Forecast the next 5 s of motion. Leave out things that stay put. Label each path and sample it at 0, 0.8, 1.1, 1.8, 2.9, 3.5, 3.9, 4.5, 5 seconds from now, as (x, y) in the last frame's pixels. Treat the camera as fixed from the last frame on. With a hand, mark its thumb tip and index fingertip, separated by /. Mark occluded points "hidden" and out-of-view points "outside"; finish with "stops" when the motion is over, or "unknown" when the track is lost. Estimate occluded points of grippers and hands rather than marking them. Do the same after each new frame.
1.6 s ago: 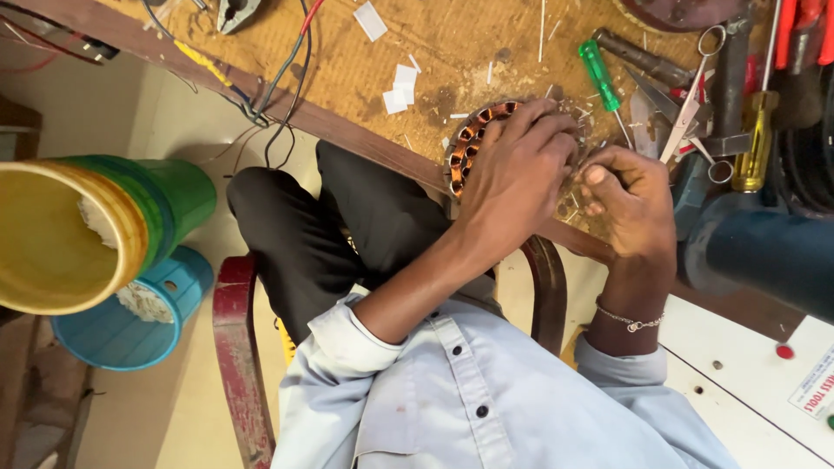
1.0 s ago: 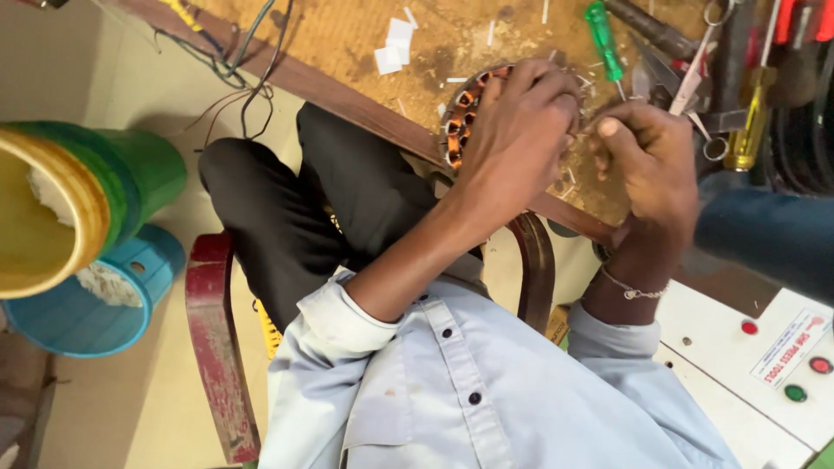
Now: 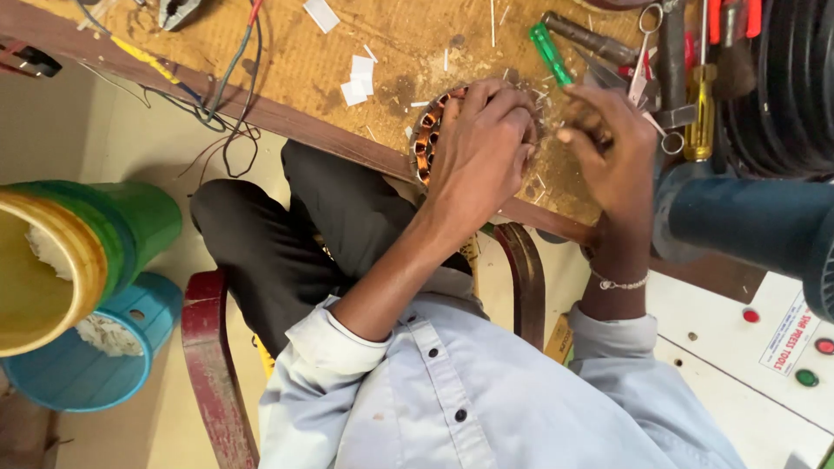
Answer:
right hand: (566, 131)/(570, 92) (573, 141)/(572, 133) (541, 147)/(548, 138) (543, 139)/(543, 143) (550, 154)/(550, 145) (564, 127)/(548, 144) (548, 153)/(552, 141) (558, 129)/(539, 148) (540, 156)/(553, 138)

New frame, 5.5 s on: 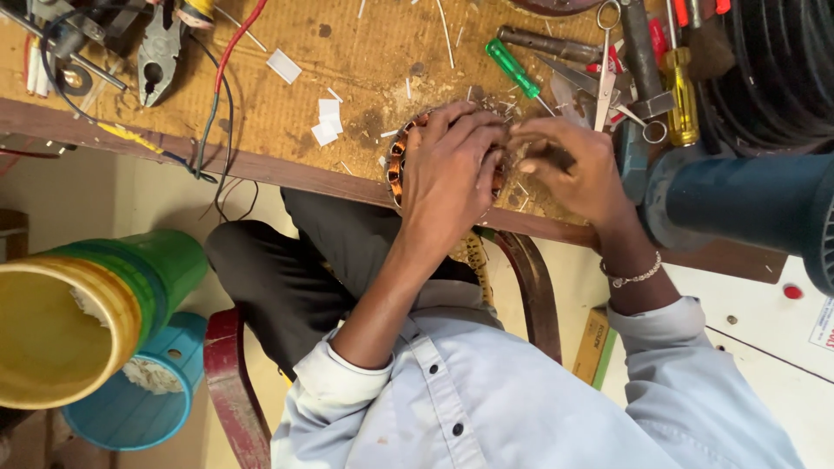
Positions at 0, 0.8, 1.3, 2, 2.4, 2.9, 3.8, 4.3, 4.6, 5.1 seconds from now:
left hand: (489, 157)/(495, 129) (500, 162)/(502, 147) (502, 163)/(503, 150) (498, 162)/(500, 150) (501, 164)/(502, 149) (498, 166)/(498, 150) stops
right hand: (516, 161)/(516, 126) (525, 159)/(526, 119) (528, 166)/(530, 121) (525, 164)/(526, 152) (519, 154)/(520, 157) (527, 152)/(529, 125) (529, 145)/(525, 132) (514, 154)/(517, 148) (539, 145)/(533, 134) (519, 165)/(521, 154)

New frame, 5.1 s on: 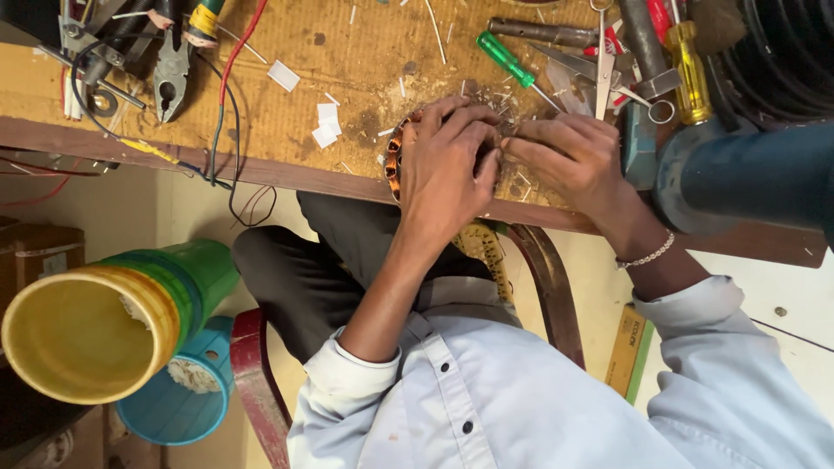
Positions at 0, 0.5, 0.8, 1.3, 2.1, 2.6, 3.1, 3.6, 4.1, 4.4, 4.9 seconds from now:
right hand: (517, 154)/(517, 143) (519, 142)/(512, 152) (530, 130)/(518, 142) (521, 160)/(525, 142) (530, 151)/(526, 144) (533, 132)/(525, 155) (523, 160)/(529, 148) (536, 138)/(536, 120) (522, 144)/(527, 141) (540, 131)/(535, 119) (524, 161)/(522, 143)

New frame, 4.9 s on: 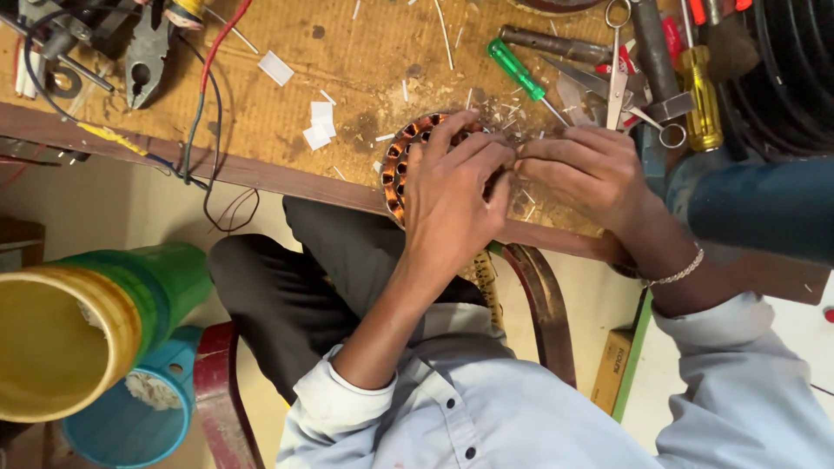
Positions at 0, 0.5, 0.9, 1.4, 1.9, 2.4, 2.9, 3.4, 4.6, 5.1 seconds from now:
left hand: (506, 178)/(508, 157) (516, 183)/(519, 165) (521, 179)/(521, 163) (523, 179)/(524, 164) (519, 178)/(519, 160) (517, 179)/(519, 164) (521, 180)/(523, 165) stops
right hand: (530, 179)/(530, 161) (549, 160)/(531, 168) (549, 177)/(545, 158) (542, 147)/(534, 155) (544, 172)/(539, 153) (524, 175)/(530, 161) (538, 165)/(540, 146) (543, 148)/(540, 179) (559, 143)/(555, 127) (546, 158)/(551, 126)

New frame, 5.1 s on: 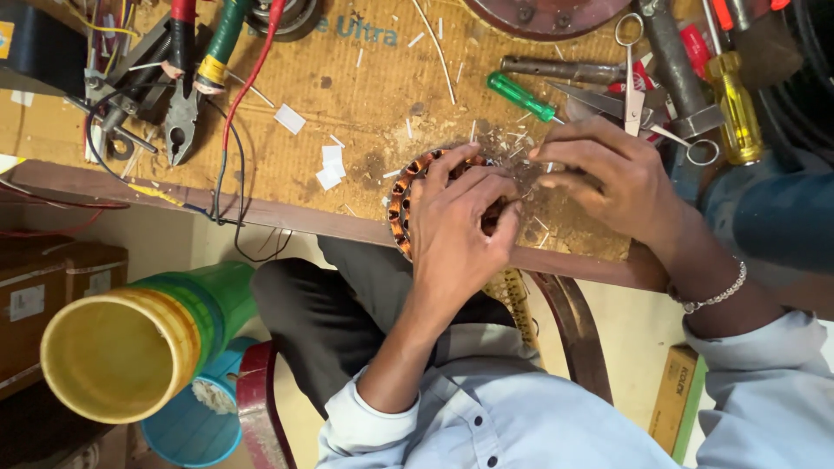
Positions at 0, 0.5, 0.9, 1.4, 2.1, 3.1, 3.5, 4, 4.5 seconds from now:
left hand: (512, 210)/(509, 198) (512, 208)/(508, 196) (519, 204)/(514, 183) (517, 199)/(514, 182) (514, 204)/(517, 190) (516, 206)/(514, 194) (514, 205)/(512, 188) stops
right hand: (540, 185)/(539, 154) (540, 205)/(533, 187) (530, 190)/(530, 181) (529, 185)/(522, 191) (555, 213)/(539, 192) (535, 184)/(542, 145) (536, 207)/(537, 186) (532, 180)/(531, 203) (546, 187)/(534, 179)

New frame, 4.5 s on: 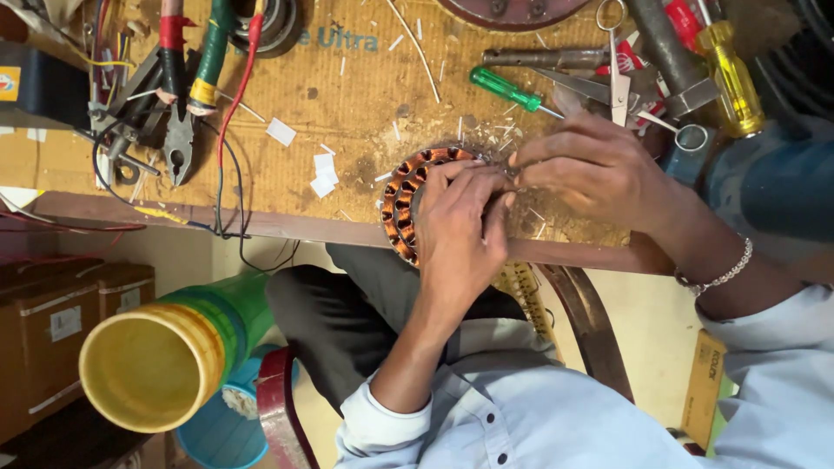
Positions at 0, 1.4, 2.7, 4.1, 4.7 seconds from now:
left hand: (507, 197)/(504, 181) (509, 207)/(505, 193) stops
right hand: (540, 178)/(526, 171) (539, 162)/(527, 176) (526, 202)/(522, 185) (537, 182)/(532, 167) (527, 196)/(528, 195)

